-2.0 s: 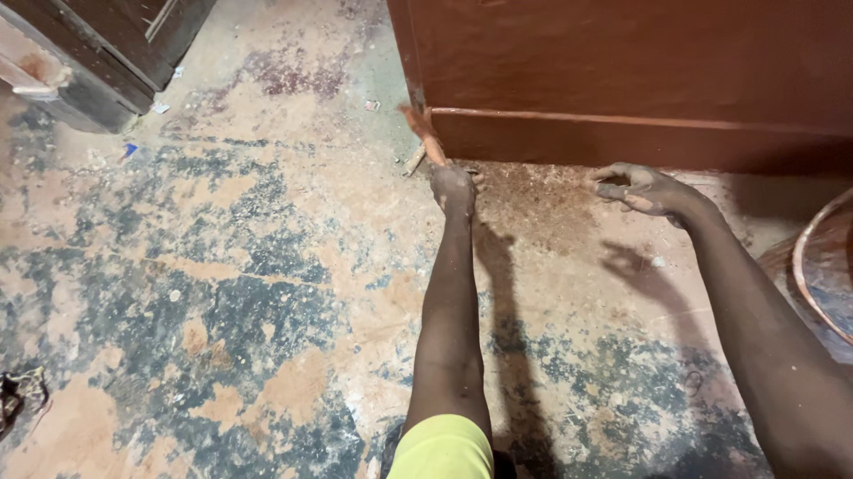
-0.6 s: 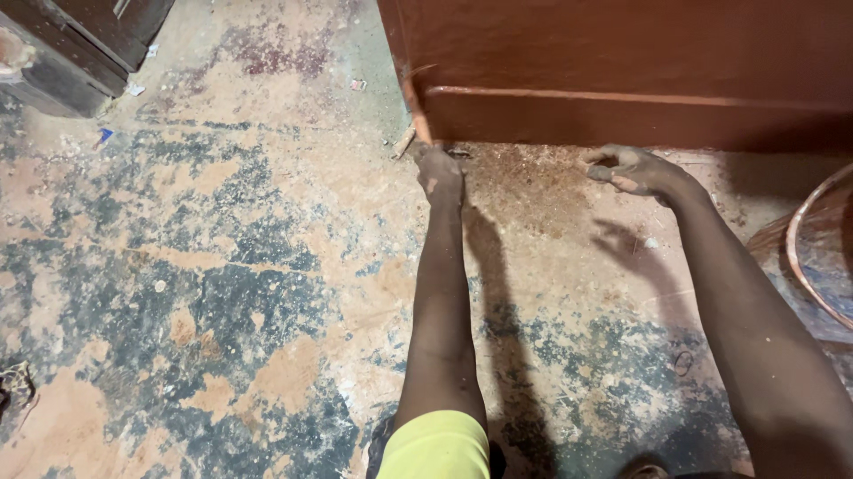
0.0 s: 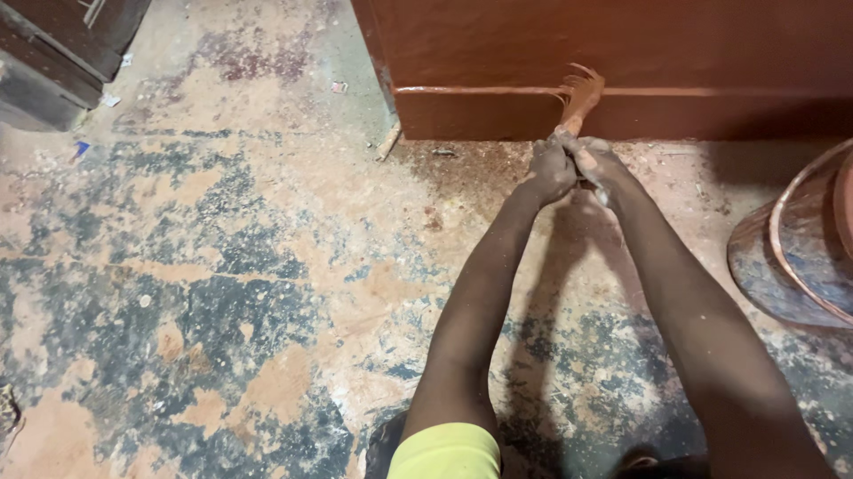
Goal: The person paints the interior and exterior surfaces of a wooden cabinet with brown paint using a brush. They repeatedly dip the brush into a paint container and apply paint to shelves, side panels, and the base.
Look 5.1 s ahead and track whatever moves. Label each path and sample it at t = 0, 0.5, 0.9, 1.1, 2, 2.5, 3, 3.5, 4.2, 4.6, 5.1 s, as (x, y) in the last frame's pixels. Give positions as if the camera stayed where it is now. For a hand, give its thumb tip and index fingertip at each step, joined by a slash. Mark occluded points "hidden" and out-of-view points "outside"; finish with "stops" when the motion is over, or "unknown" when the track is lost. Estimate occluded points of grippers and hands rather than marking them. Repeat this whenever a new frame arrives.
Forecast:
paintbrush with orange-brown handle: (578, 106) (713, 118) (538, 117) (626, 111) (365, 129) (554, 71) (442, 49) (358, 67) (398, 43) outside (420, 119)
left hand: (576, 156)/(565, 137) (524, 141)/(509, 133) (485, 131)/(481, 137) (490, 138)/(493, 138) (393, 149)/(389, 151) (522, 106)/(517, 81) (460, 94)/(431, 76) (391, 105)/(365, 87) (410, 77)/(397, 54) (403, 38)/(392, 28) (417, 110)/(418, 109)
right hand: (560, 130)/(558, 146) (662, 135)/(670, 128) (564, 150)/(565, 130) (612, 125)/(614, 125) (539, 161)/(533, 155) (534, 158)/(532, 152) (537, 152)/(537, 144) (525, 151)/(526, 142) (512, 153)/(513, 145) stops

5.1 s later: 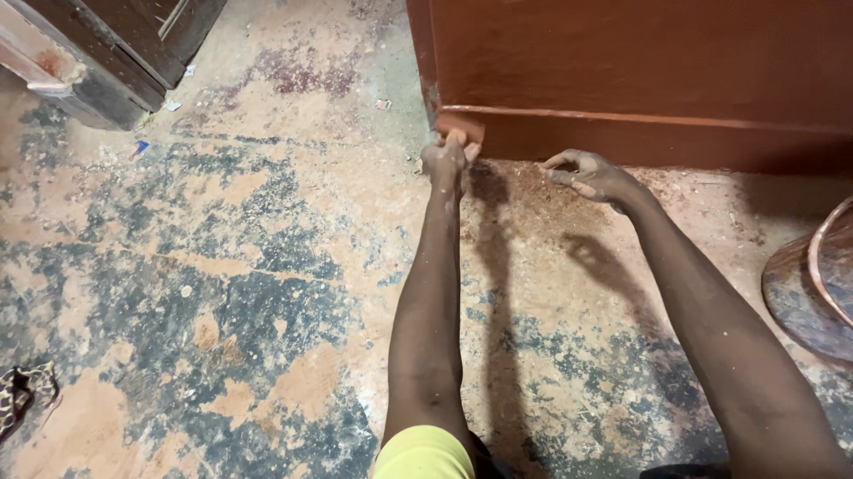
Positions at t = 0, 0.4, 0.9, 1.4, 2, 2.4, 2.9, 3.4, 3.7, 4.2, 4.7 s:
paintbrush with orange-brown handle: (457, 134) (440, 13) (460, 128) (504, 18) outside outside outside outside outside outside (823, 39)
left hand: (455, 126)/(455, 125) (436, 24)/(429, 2) (460, 127)/(459, 128) (485, 61)/(488, 46) (523, 35)/(519, 21) (625, 12)/outside (627, 54)/(635, 33) (576, 33)/(580, 18) (572, 33)/(572, 19) (571, 28)/(565, 12) (574, 66)/(569, 57)
right hand: (544, 176)/(545, 167) (542, 182)/(544, 173) (542, 185)/(543, 174) (542, 186)/(546, 177) (558, 155)/(560, 140) (646, 28)/outside (821, 43)/outside (722, 57)/(729, 28) (719, 69)/(726, 34) (758, 57)/(752, 20) (796, 81)/(845, 49)

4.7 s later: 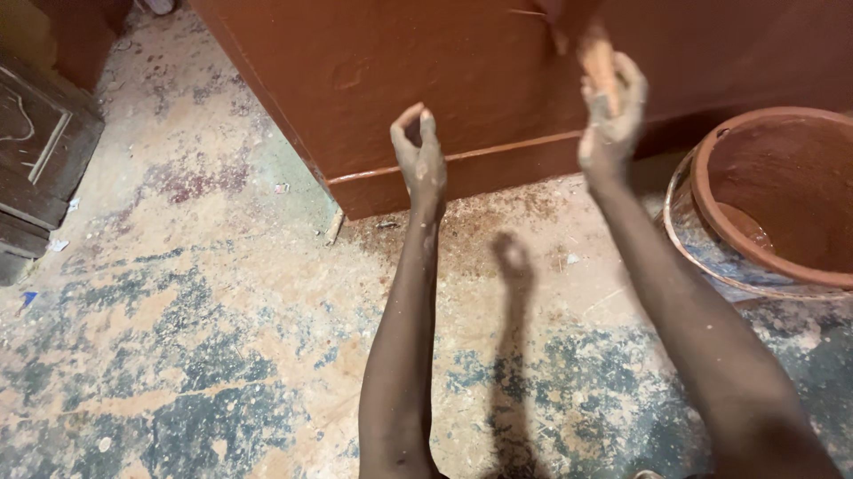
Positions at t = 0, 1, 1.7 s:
paintbrush with orange-brown handle: (592, 47) (570, 51) (553, 95)
left hand: (424, 115)/(421, 109) (440, 157)/(436, 154) (455, 167)/(451, 164)
right hand: (588, 81)/(611, 49) (595, 85)/(588, 79) (578, 113)/(562, 119)

